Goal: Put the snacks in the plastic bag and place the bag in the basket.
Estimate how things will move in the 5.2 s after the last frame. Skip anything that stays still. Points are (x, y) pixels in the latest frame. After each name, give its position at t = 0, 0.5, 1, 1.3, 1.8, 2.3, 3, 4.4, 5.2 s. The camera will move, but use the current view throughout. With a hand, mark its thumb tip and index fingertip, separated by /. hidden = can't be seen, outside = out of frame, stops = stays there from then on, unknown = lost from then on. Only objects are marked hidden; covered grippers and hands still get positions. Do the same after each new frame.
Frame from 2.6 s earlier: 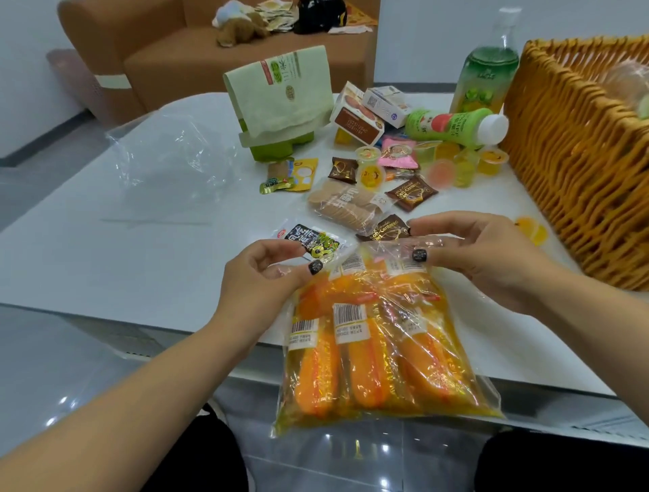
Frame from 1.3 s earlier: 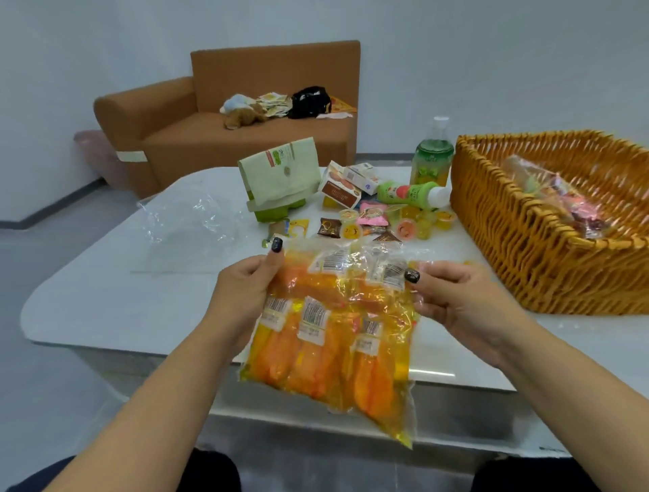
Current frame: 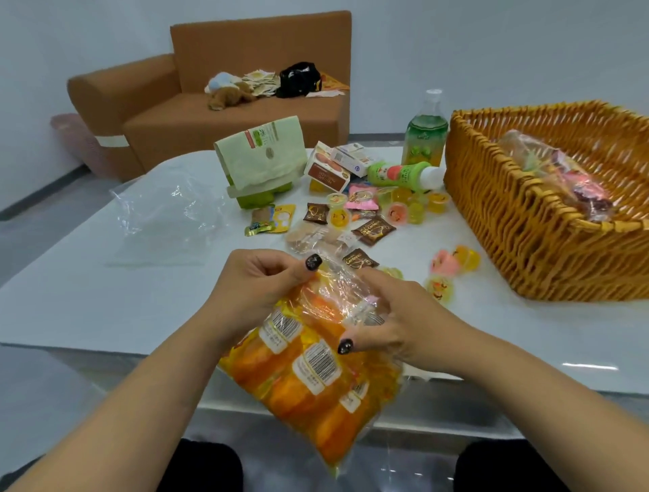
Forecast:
clear bag of orange snack packs: (312, 355) (329, 344) (469, 228) outside (629, 161) (574, 173) (592, 188) (611, 171) (611, 171)
left hand: (317, 262)/(319, 278) (314, 255)/(324, 279) (323, 185)/(341, 184) (523, 173)/(492, 157) (611, 193)/(513, 187) (588, 197)/(515, 189) (581, 198)/(520, 193) (382, 234)/(403, 232) (209, 244)/(184, 218)
right hand: (330, 342)/(324, 284) (344, 350)/(339, 285) (502, 239)/(514, 182) outside (612, 159)/outside (576, 169)/(605, 146) (577, 150)/(587, 169) (427, 233)/(414, 218) (286, 285)/(279, 279)

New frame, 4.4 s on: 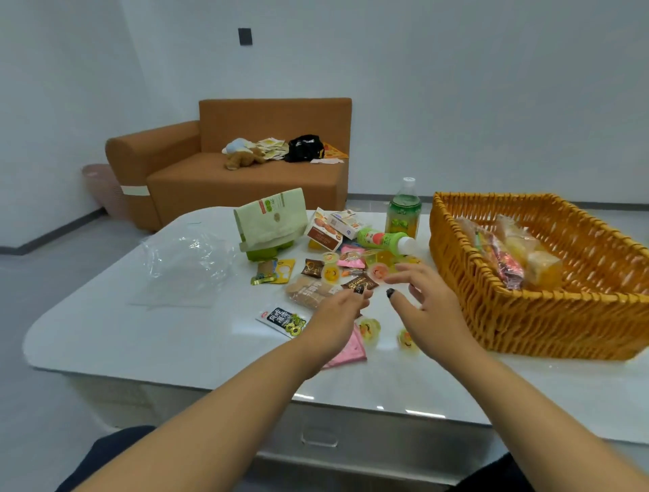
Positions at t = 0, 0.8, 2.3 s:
clear plastic bag with white lettering: (185, 262) (186, 260) (280, 305)
left hand: (359, 292)/(376, 291) (221, 291)/(202, 267) (304, 336)/(312, 327)
right hand: (392, 293)/(382, 281) (284, 329)/(278, 324) (331, 333)/(316, 313)

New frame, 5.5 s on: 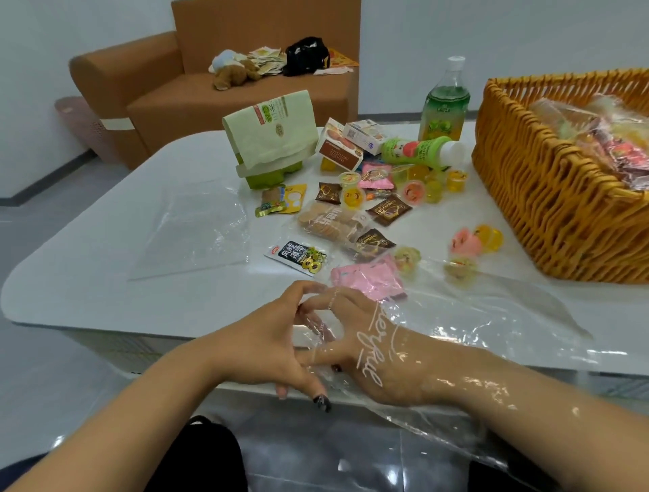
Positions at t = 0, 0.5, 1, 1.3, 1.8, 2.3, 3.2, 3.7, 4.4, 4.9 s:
clear plastic bag with white lettering: (441, 345) (425, 331) (363, 291) (301, 260) (219, 258) (222, 227) (354, 261) (343, 272) (410, 339) (259, 201)
clear pack of brown round slices: (335, 222) (335, 222) (335, 222) (335, 222) (319, 213) (372, 203) (450, 226) (395, 279) (321, 334) (214, 247)
left hand: (323, 398)/(338, 293) (316, 257)/(337, 272) (259, 236)/(280, 242) (207, 240)/(226, 243) (129, 256)/(142, 255) (114, 223)/(134, 218) (227, 221)/(253, 225) (232, 219)/(257, 222) (316, 267)/(332, 267) (195, 225)/(206, 233)

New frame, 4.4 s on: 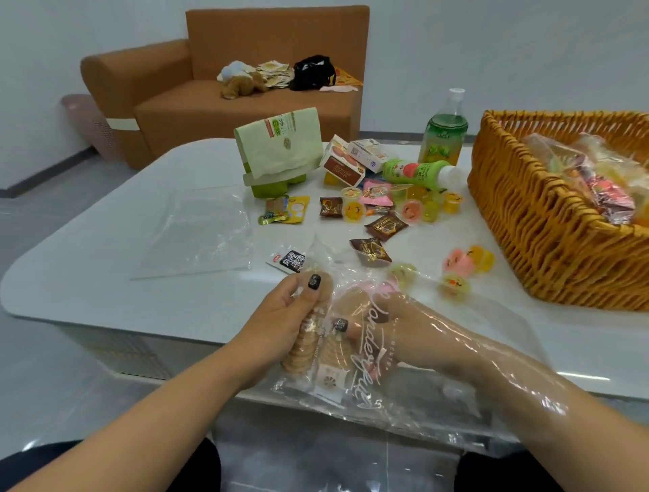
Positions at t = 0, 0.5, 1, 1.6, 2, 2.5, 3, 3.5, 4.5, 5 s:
clear plastic bag with white lettering: (406, 350) (268, 211) (250, 214) (270, 204) (318, 236) (334, 223) (325, 225) (315, 229) (397, 303) (404, 329)
clear pack of brown round slices: (322, 340) (223, 253) (202, 257) (224, 240) (256, 266) (275, 261) (261, 261) (258, 265) (310, 297) (346, 339)
white and black seaweed snack packet: (291, 261) (291, 261) (291, 261) (293, 261) (328, 276) (373, 238) (419, 177) (419, 203) (353, 296) (322, 319)
pink patterned snack packet: (377, 294) (377, 294) (373, 271) (405, 282) stops
left hand: (319, 277)/(333, 278) (205, 230)/(215, 238) (171, 237)/(192, 236) (189, 218)/(212, 220) (229, 233)/(245, 245) (248, 232)/(271, 235) (236, 231)/(260, 239) (233, 227)/(254, 236) (310, 245)/(325, 249) (328, 260)/(340, 266)
right hand: (335, 334)/(350, 333) (377, 271)/(372, 255) (327, 289)/(327, 279) (305, 267)/(312, 251) (333, 299)/(351, 275) (402, 240)/(398, 236) (423, 219)/(436, 186) (425, 200)/(415, 195) (366, 296)/(356, 288) (328, 307)/(345, 311)

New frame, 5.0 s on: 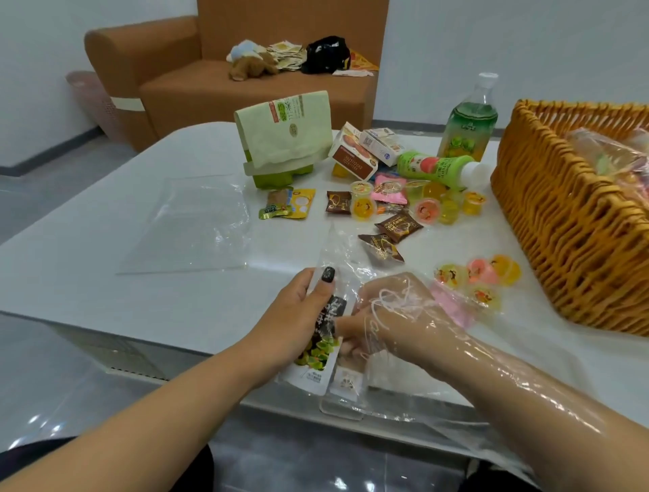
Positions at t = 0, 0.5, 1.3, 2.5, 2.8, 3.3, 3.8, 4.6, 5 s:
clear plastic bag with white lettering: (416, 355) (410, 322) (220, 168) (238, 170) (236, 159) (238, 158) (225, 153) (282, 234) (334, 276)
clear pack of brown round slices: (348, 360) (329, 343) (201, 206) (211, 200) (210, 196) (214, 195) (200, 193) (221, 253) (278, 302)
white and black seaweed snack packet: (319, 345) (294, 325) (173, 229) (185, 224) (183, 219) (187, 217) (173, 217) (180, 275) (233, 315)
pink snack packet with cookie picture: (390, 189) (390, 189) (390, 189) (390, 189) (390, 189) (383, 214) (375, 241) (419, 228) (434, 274)
brown chocolate packet: (381, 249) (381, 249) hidden hidden (341, 281) (348, 287) stops
brown chocolate packet: (399, 225) (399, 225) (399, 225) (374, 236) (353, 244) (375, 289) stops
yellow jelly cup: (363, 208) (363, 208) (363, 208) (363, 208) (363, 208) (354, 228) (344, 251) stops
dark snack packet with orange corners: (390, 208) (390, 208) (390, 208) (390, 208) (390, 208) (383, 231) (374, 256) (392, 250) (392, 250)
left hand: (331, 268)/(345, 275) (304, 262)/(321, 275) (128, 185)/(161, 202) (155, 181)/(180, 200) (158, 180)/(179, 194) (167, 183)/(184, 196) (158, 184)/(173, 192) (171, 211)/(208, 225) (227, 248)/(258, 256)
right hand: (329, 324)/(348, 329) (340, 291)/(320, 270) (281, 228)/(300, 214) (347, 229)/(383, 192) (334, 236)/(366, 204) (324, 187)/(362, 160) (371, 231)/(368, 234) (414, 229)/(422, 209) (457, 284)/(436, 253)

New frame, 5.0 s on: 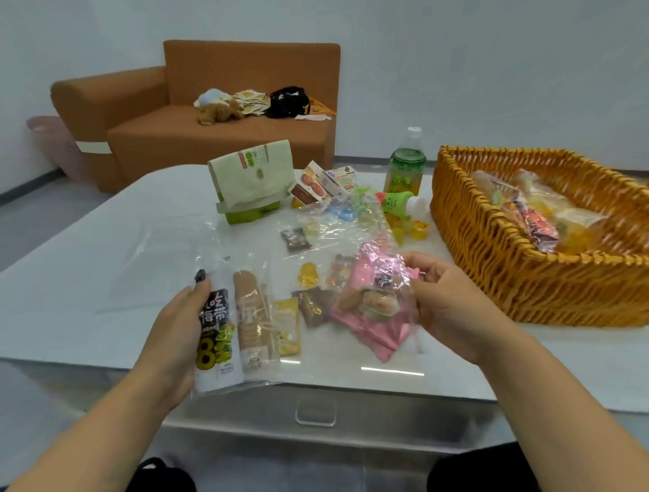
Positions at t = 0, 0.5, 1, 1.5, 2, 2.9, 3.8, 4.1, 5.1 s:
clear plastic bag with white lettering: (299, 294) (324, 300) (325, 328) (309, 315) (328, 362) (316, 350) (371, 361) (383, 373) (318, 317)
clear pack of brown round slices: (253, 320) (287, 324) (279, 342) (264, 328) (273, 353) (266, 345) (326, 376) (334, 391) (265, 347)
white and black seaweed snack packet: (215, 333) (255, 338) (243, 346) (230, 333) (238, 349) (230, 341) (289, 371) (297, 384) (230, 351)
pink snack packet with cookie picture: (377, 286) (396, 296) (406, 337) (474, 321) (447, 362) (385, 316) (335, 304) (324, 315) (248, 280)
pink patterned snack packet: (381, 335) (381, 335) (381, 335) (381, 335) (381, 335) (381, 335) hidden hidden (387, 305)
left hand: (209, 277)/(235, 282) (245, 283)/(263, 293) (249, 294)/(265, 305) (232, 281)/(249, 293) (262, 296)/(277, 315) (248, 288)/(265, 302) (303, 311)/(317, 309) (312, 322)/(324, 313) (235, 294)/(255, 300)
right hand: (385, 289)/(374, 269) (391, 279)/(382, 268) (389, 315)/(360, 300) (456, 305)/(406, 284) (404, 339)/(370, 328) (386, 296)/(361, 274) (343, 319)/(353, 342) (334, 329)/(353, 357) (389, 290)/(393, 280)

